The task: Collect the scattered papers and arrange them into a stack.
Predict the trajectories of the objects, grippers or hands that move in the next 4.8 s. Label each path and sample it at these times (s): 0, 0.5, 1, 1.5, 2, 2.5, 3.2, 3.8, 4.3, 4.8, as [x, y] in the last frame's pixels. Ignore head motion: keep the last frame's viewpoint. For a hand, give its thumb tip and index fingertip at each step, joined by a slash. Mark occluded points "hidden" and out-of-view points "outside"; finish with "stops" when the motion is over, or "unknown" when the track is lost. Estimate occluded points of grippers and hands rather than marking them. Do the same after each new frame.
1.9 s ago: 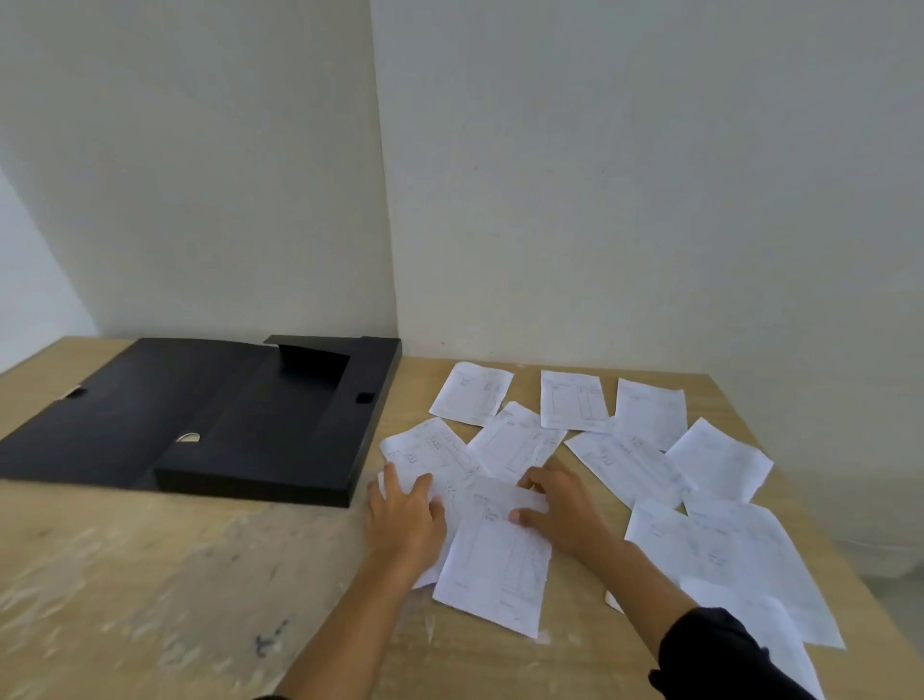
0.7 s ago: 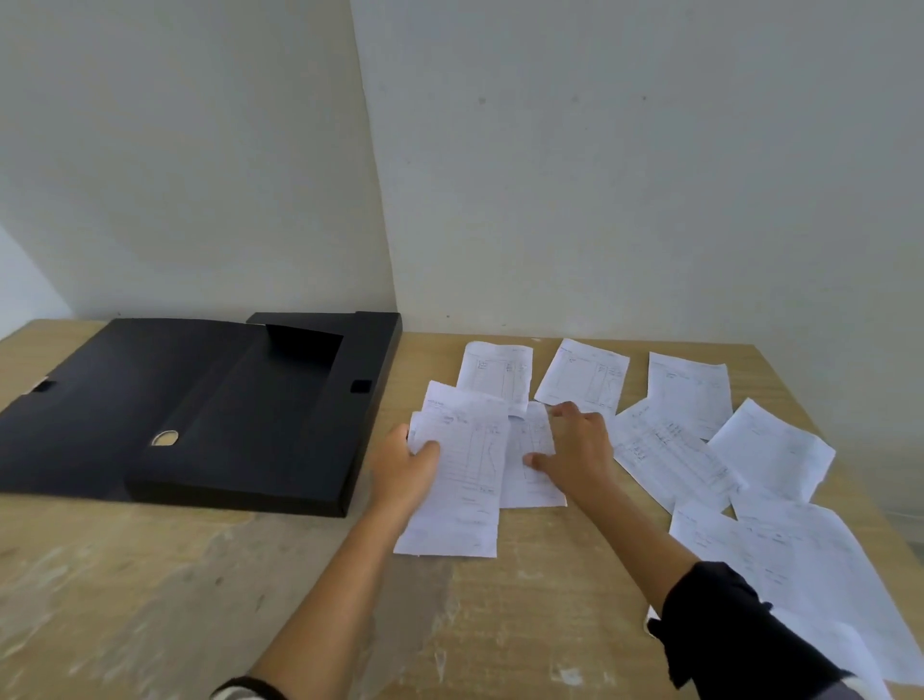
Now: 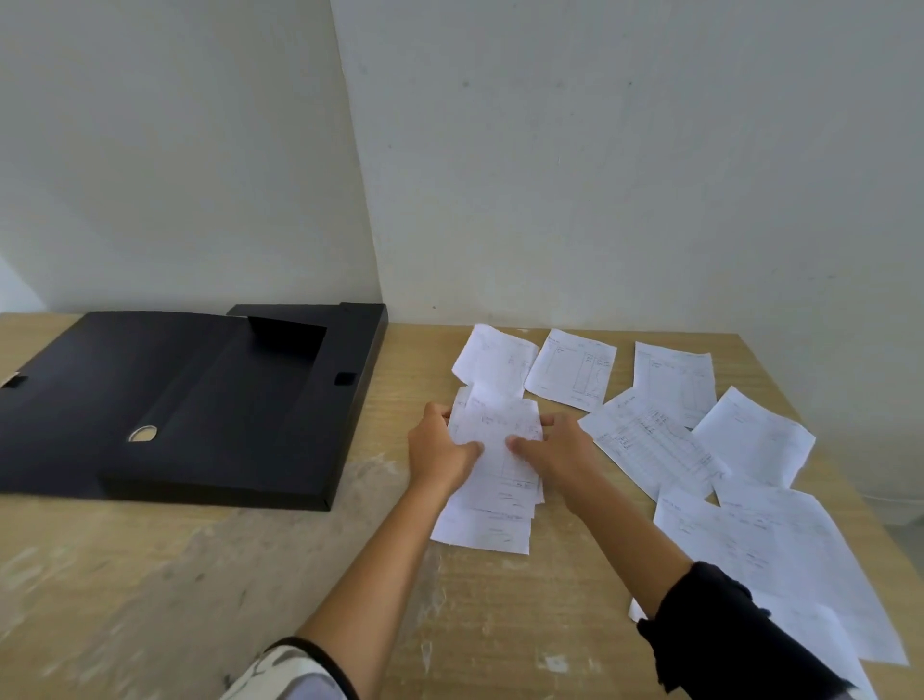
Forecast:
white paper receipt: [494, 469] [547, 483] [520, 404] [503, 412] [527, 387] [556, 377] [595, 399] [633, 517] [617, 513] [609, 505]
white paper receipt: [494, 359] [496, 369] [471, 382] hidden hidden hidden hidden hidden hidden hidden
white paper receipt: [572, 369] [572, 369] [572, 369] [572, 369] [572, 369] [546, 307] [563, 313] hidden hidden hidden
white paper receipt: [653, 445] [653, 445] [653, 445] [637, 443] [627, 422] [624, 410] hidden hidden hidden hidden
white paper receipt: [814, 635] [814, 635] [814, 635] [814, 635] [814, 635] [814, 635] [814, 635] [740, 643] [718, 586] [700, 551]
left hand: [481, 444]/[456, 415] [463, 392]/[471, 370] [440, 396]/[440, 365] [489, 414]/[471, 393] [506, 377]/[498, 369] [531, 371]/[532, 364] [564, 392]/[565, 376] [604, 500]/[598, 483] [580, 489]/[588, 491] [564, 467]/[570, 481]
right hand: [507, 434]/[523, 430] [555, 440]/[551, 414] [539, 376]/[553, 361] [615, 436]/[628, 392] [643, 376]/[638, 358] [606, 353]/[605, 325] [688, 436]/[662, 392] [686, 525]/[678, 479] [718, 533]/[721, 497] [702, 501]/[726, 484]

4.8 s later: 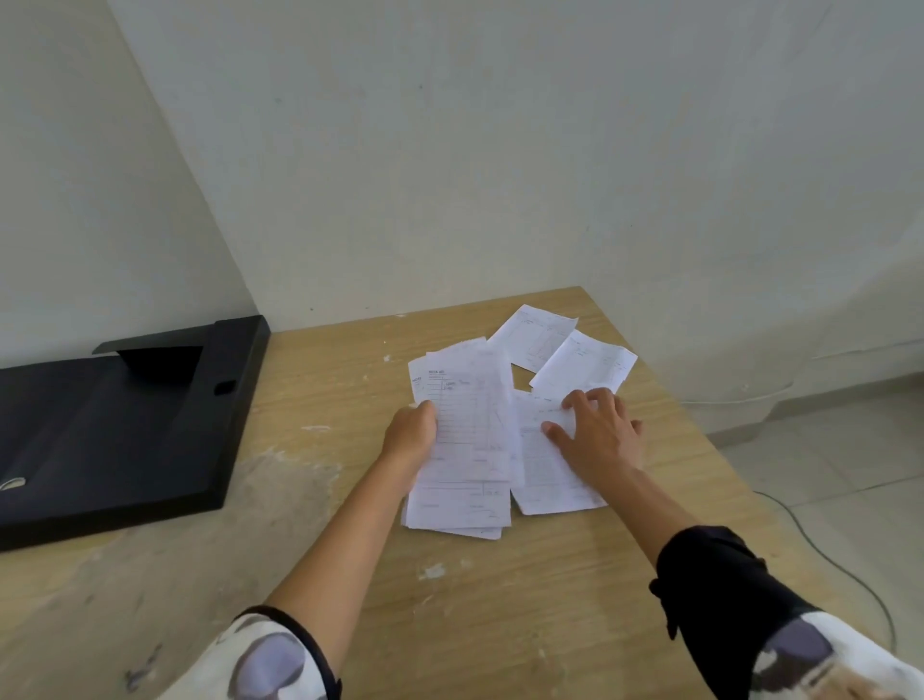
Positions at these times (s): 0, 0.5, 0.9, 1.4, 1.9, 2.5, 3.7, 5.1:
white paper receipt: [465, 436] [494, 449] [500, 399] [535, 372] [513, 365] [479, 310] [458, 349] [456, 347]
white paper receipt: [533, 336] [533, 336] [533, 336] [544, 315] [526, 308] [490, 219] hidden hidden
white paper receipt: [585, 367] [585, 367] [585, 367] [606, 352] [565, 361] hidden hidden hidden
white paper receipt: [553, 459] [563, 465] [559, 420] hidden hidden hidden hidden hidden
left hand: [428, 415]/[433, 425] [475, 440]/[447, 424] [482, 393]/[480, 383] [527, 360]/[512, 345] [508, 351]/[485, 331] [470, 314]/[456, 287] [441, 357]/[435, 336] [434, 353]/[433, 344]
right hand: [546, 418]/[566, 401] [558, 431]/[569, 393] [557, 371]/[550, 392] [568, 371]/[594, 356] [544, 355]/[582, 341] [508, 309]/[524, 282] [482, 368]/[484, 337] [478, 359]/[483, 343]

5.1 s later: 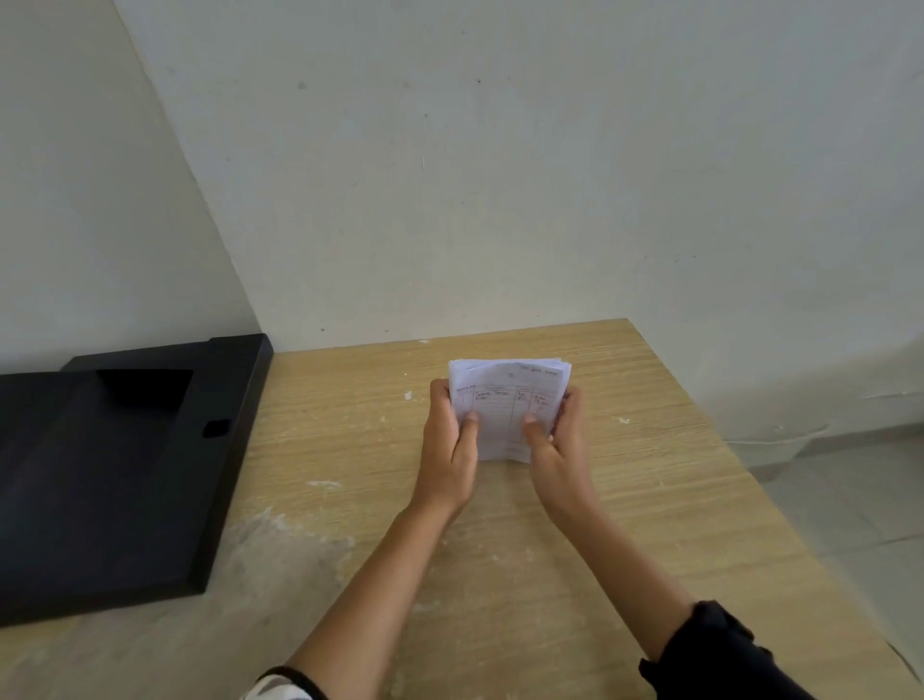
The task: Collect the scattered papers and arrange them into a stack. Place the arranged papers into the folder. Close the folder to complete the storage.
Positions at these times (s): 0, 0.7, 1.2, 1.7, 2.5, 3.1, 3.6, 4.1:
white paper receipt: [507, 410] [479, 405] [153, 438] [49, 435] [155, 439] [134, 443] stops
black box folder: [61, 488] [61, 488] [61, 488] [61, 488] [61, 488] [61, 488] [61, 488] [39, 464]
left hand: [474, 409]/[476, 400] [448, 415]/[454, 394] [135, 440]/[155, 411] [22, 468]/[31, 439] [155, 450]/[157, 433] outside outside outside
right hand: [526, 417]/[535, 400] [510, 411]/[513, 400] [238, 425]/[225, 401] [112, 432]/[148, 401] [191, 447]/[211, 414] [20, 526]/[27, 498] outside outside

